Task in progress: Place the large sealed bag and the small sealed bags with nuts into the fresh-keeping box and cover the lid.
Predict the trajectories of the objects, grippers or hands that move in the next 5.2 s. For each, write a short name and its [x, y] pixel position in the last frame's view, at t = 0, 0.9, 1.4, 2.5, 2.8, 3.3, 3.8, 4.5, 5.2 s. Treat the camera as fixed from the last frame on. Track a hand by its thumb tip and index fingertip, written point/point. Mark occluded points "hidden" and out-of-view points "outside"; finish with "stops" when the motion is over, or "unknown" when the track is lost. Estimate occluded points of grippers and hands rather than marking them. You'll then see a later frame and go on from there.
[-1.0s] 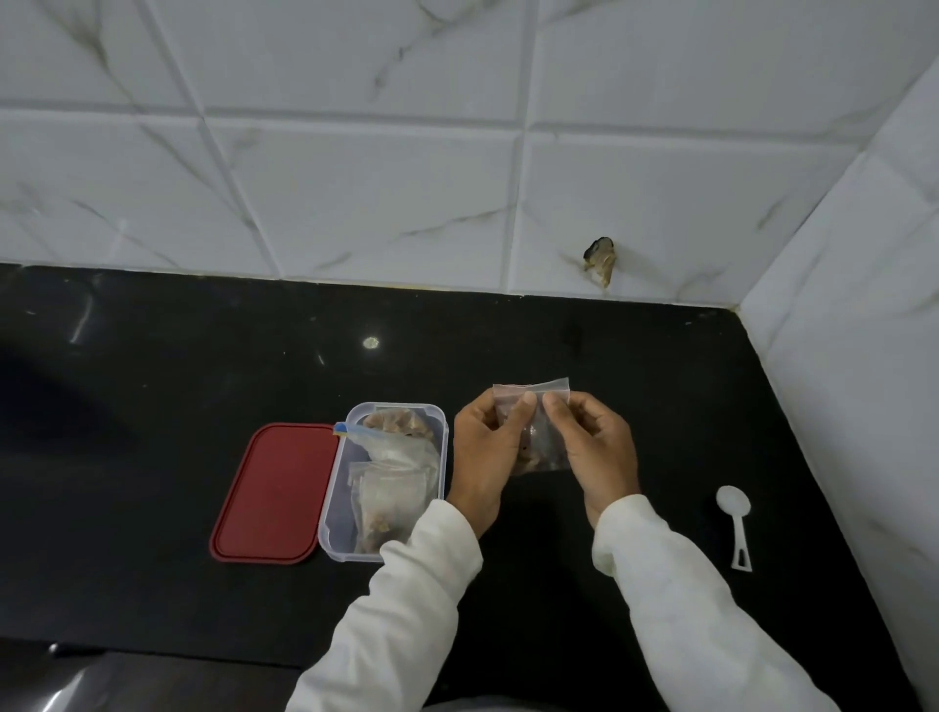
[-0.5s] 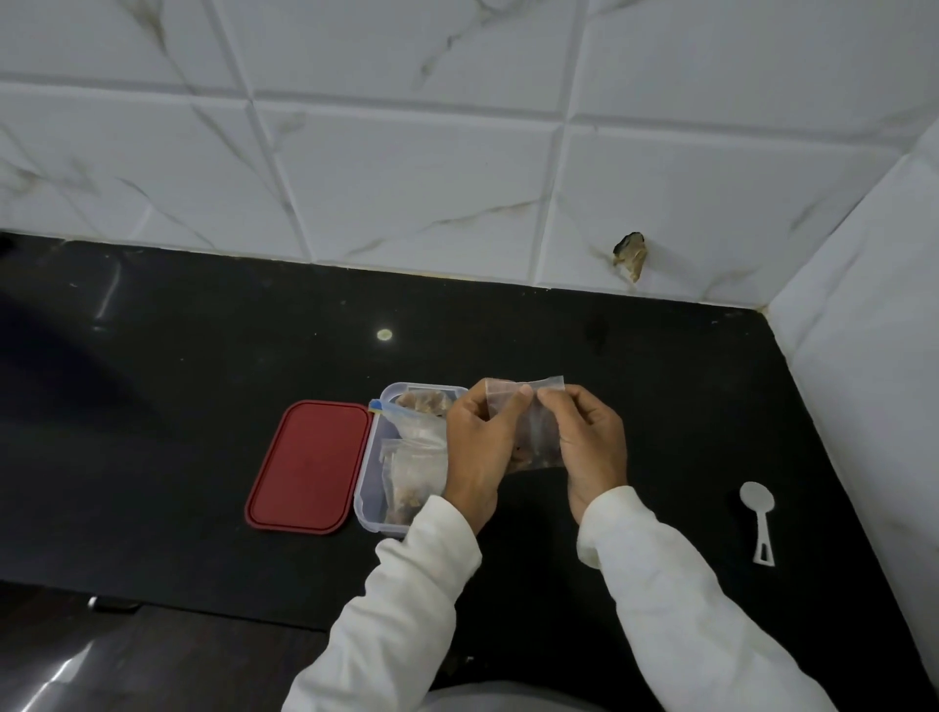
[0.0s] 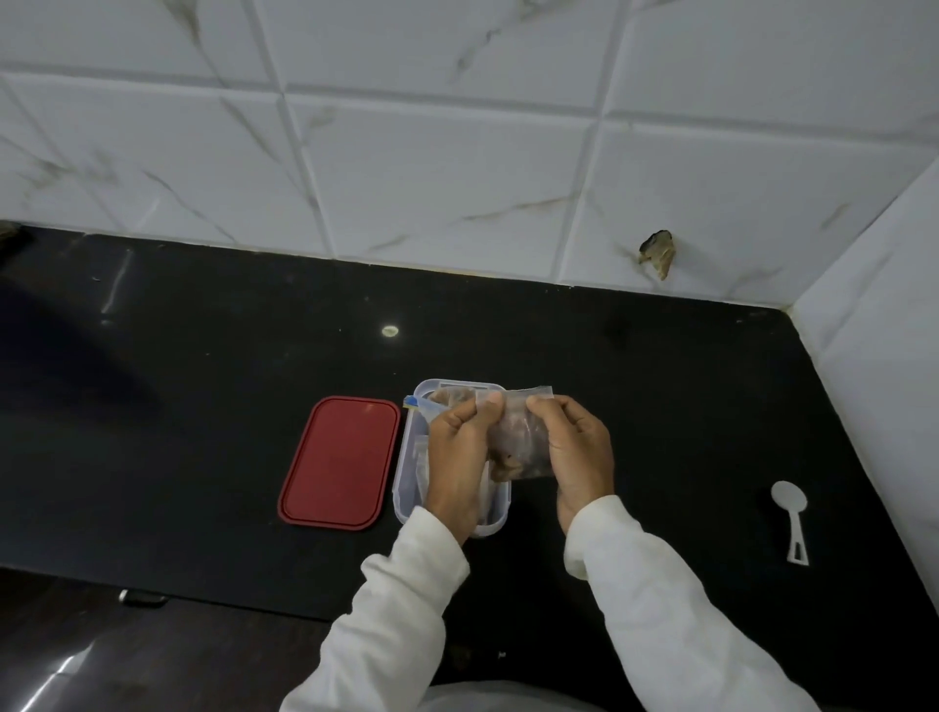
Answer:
small clear bag of nuts: [515, 436] [459, 483] [457, 470] [456, 483] [456, 483] [456, 483] hidden hidden hidden
red plastic lid: [340, 461] [340, 461] [340, 461] [342, 455] [354, 455] [351, 418] [442, 430] [457, 447] [462, 453]
left hand: [498, 399]/[499, 397] [448, 455]/[439, 423] [451, 493]/[453, 486] [304, 491]/[306, 471] [302, 486]/[308, 461] [321, 435]/[295, 415] [379, 410]/[377, 379] [403, 416]/[403, 384] [413, 396]/[427, 378]
right hand: [533, 398]/[526, 403] [471, 456]/[492, 440] [478, 510]/[482, 514] [326, 522]/[325, 465] [343, 549]/[353, 479] [332, 389]/[348, 389] [484, 420]/[469, 396] [499, 444]/[516, 419] [501, 446]/[516, 423]

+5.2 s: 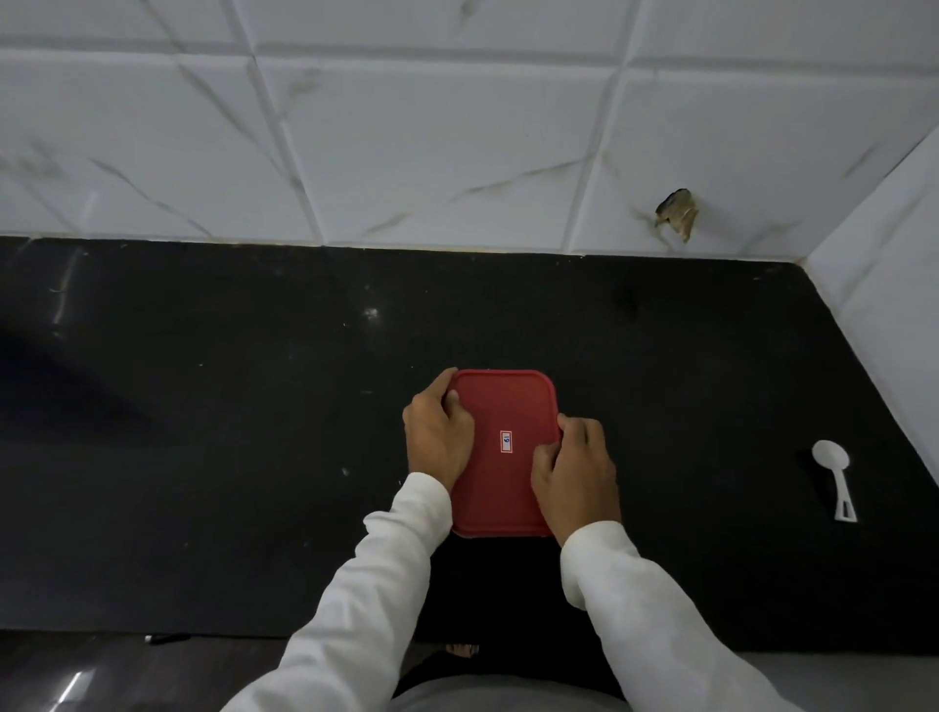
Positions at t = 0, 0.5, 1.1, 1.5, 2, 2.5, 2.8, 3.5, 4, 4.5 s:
white plastic measuring spoon: [838, 476] [838, 476] [838, 476] [838, 476] [838, 476] [838, 476] [838, 476] [836, 476] [779, 447] [622, 447]
left hand: [446, 394]/[457, 371] [497, 400]/[468, 354] [497, 417]/[464, 376] [500, 430]/[468, 384] [501, 418]/[474, 372] [502, 414]/[472, 370] [603, 408]/[581, 367] [826, 488]/[810, 468] [782, 473]/[799, 449] [633, 486]/[661, 458]
right hand: [551, 439]/[560, 412] [509, 409]/[532, 365] [510, 417]/[539, 374] [512, 432]/[544, 392] [513, 426]/[543, 381] [515, 423]/[545, 378] [625, 434]/[639, 395] [848, 487]/[846, 480] [787, 459]/[779, 450] [624, 460]/[618, 453]

